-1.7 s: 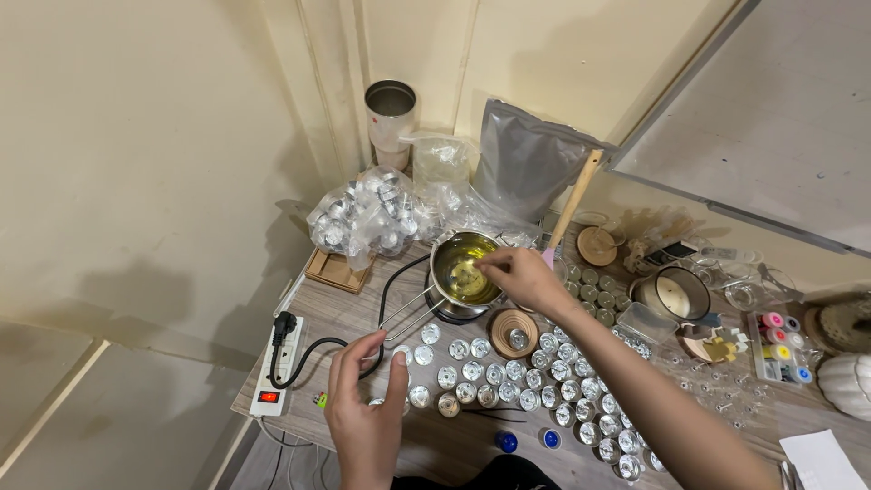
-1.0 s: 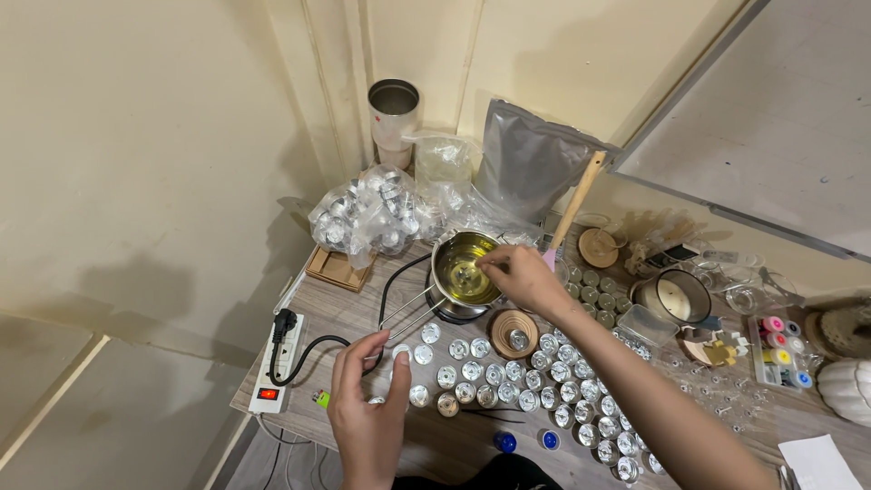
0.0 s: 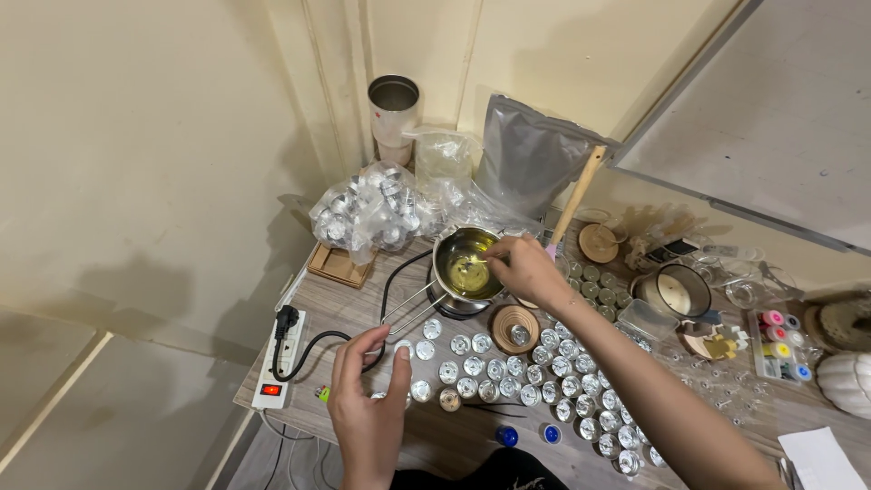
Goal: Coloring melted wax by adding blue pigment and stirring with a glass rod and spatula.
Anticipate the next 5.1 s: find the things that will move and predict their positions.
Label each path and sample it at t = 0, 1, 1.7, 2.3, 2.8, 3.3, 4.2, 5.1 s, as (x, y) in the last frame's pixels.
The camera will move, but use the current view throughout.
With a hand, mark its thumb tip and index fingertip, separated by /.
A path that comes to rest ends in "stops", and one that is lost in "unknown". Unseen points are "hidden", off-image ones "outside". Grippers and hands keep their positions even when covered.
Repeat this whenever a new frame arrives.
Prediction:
glass stirring rod with blue tip: (479, 260) (482, 260) (481, 271) (485, 281) (471, 268) (478, 256) stops
left hand: (404, 353)/(385, 328) (414, 332)/(400, 314) (415, 332)/(402, 315) (414, 337)/(400, 319) (414, 343)/(401, 323) (415, 348)/(401, 328) (430, 354)/(421, 336) (417, 352)/(408, 336)
right hand: (492, 262)/(487, 257) (496, 261)/(490, 255) (493, 274)/(485, 268) (498, 283)/(489, 278) (483, 272)/(473, 268) (483, 259)/(480, 258) (481, 255)/(478, 252) (488, 252)/(489, 252)

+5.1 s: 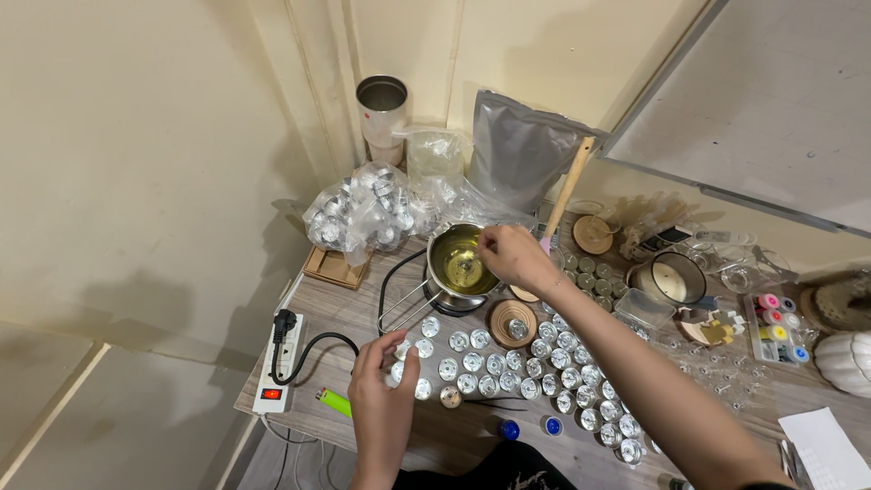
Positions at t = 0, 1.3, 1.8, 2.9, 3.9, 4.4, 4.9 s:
glass stirring rod with blue tip: (475, 253) (477, 261) (477, 263) (481, 260) (483, 276) stops
right hand: (482, 248)/(483, 248) (485, 259)/(483, 259) (481, 261)/(481, 261) (490, 261)/(487, 258) (489, 277)/(490, 277) (491, 272)/(486, 272) (499, 273)/(496, 271)

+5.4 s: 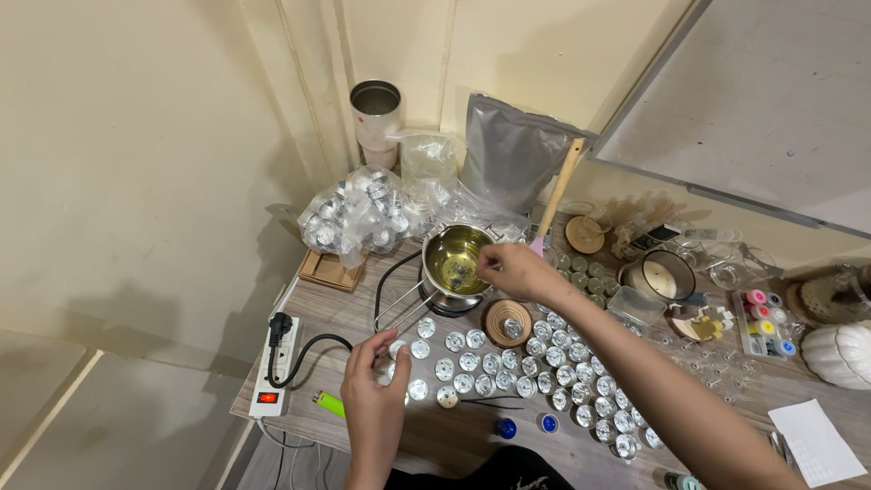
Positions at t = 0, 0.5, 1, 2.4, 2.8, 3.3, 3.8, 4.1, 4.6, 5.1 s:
left hand: (405, 350)/(397, 335) (409, 336)/(398, 319) (405, 339)/(392, 323) (392, 340)/(380, 324) (393, 338)/(381, 323) (397, 336)/(384, 321) (392, 337)/(378, 322) (409, 331)/(383, 308) (420, 330)/(395, 297) (417, 327)/(391, 300)
right hand: (481, 271)/(483, 273) (478, 269)/(477, 267) (487, 264)/(483, 263) (506, 261)/(506, 265) (491, 265)/(494, 265) (493, 263)/(494, 265) (494, 258)/(497, 260) (494, 257)/(496, 261) (493, 273)/(498, 274) (495, 262)/(499, 260)

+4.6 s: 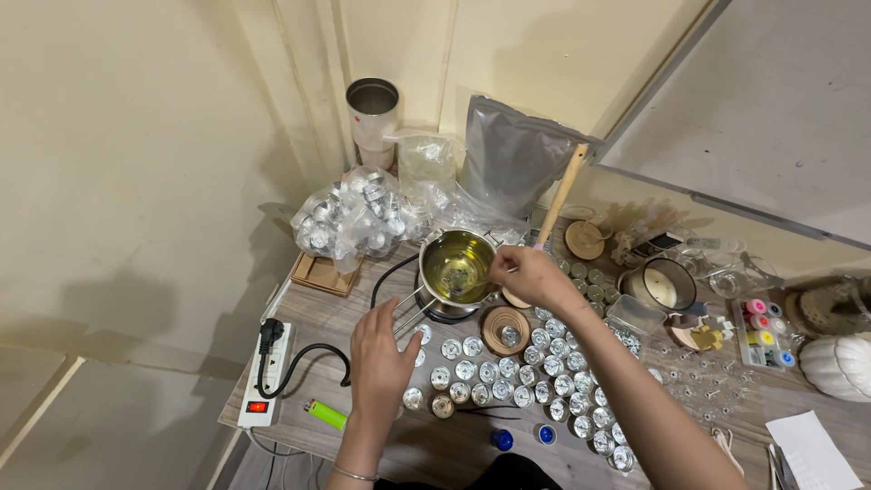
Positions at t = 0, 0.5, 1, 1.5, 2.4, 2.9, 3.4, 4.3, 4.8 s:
left hand: (417, 333)/(392, 298) (415, 330)/(389, 301) (411, 328)/(389, 299) (411, 328)/(390, 302) (408, 330)/(387, 303) (413, 348)/(382, 317) (434, 370)/(414, 341) (408, 332)/(388, 308) (413, 333)/(386, 301)
right hand: (494, 275)/(499, 277) (497, 264)/(500, 262) (498, 274)/(503, 276) (496, 276)/(499, 273) (502, 278)/(504, 279) (506, 280)/(512, 280) (493, 271)/(493, 270) (494, 282)/(495, 278) (486, 290)/(484, 286)

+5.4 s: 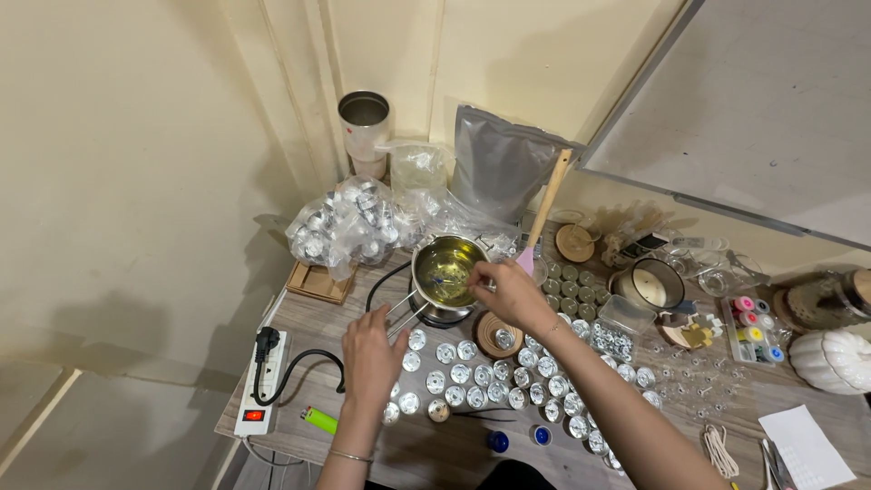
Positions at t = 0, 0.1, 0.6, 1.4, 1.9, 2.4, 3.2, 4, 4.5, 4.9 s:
glass stirring rod with blue tip: (463, 282) (466, 279) (480, 277) (484, 282) (485, 286) (472, 282) (474, 278) (479, 282) (486, 274) (492, 276)
right hand: (472, 291)/(473, 287) (479, 283)/(479, 278) (491, 279)/(491, 276) (497, 279)/(498, 280) (497, 283)/(496, 282) (483, 285)/(482, 283) (483, 280)/(481, 277) (489, 278)/(492, 277) (525, 284)/(519, 282) (545, 282)/(538, 286)

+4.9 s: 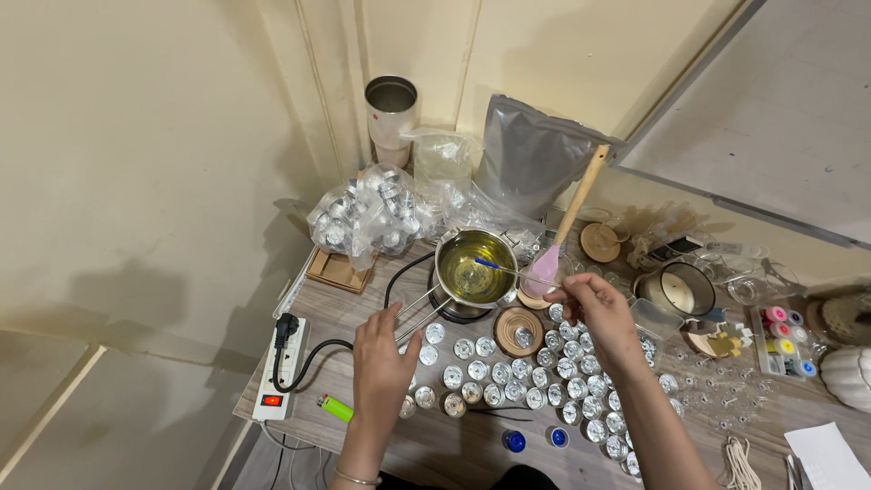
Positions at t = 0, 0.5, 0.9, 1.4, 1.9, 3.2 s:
glass stirring rod with blue tip: (516, 272) (509, 286) (494, 296) (481, 297) (415, 276) (465, 281)
left hand: (418, 332)/(396, 303) (436, 346)/(430, 337) (487, 334)/(506, 336) (480, 335)/(493, 339) (400, 315)/(401, 320) (471, 314)/(481, 313)
right hand: (571, 282)/(564, 285) (534, 309)/(535, 303) (504, 347)/(510, 338) (480, 371)/(493, 341) outside (487, 327)/(475, 342)

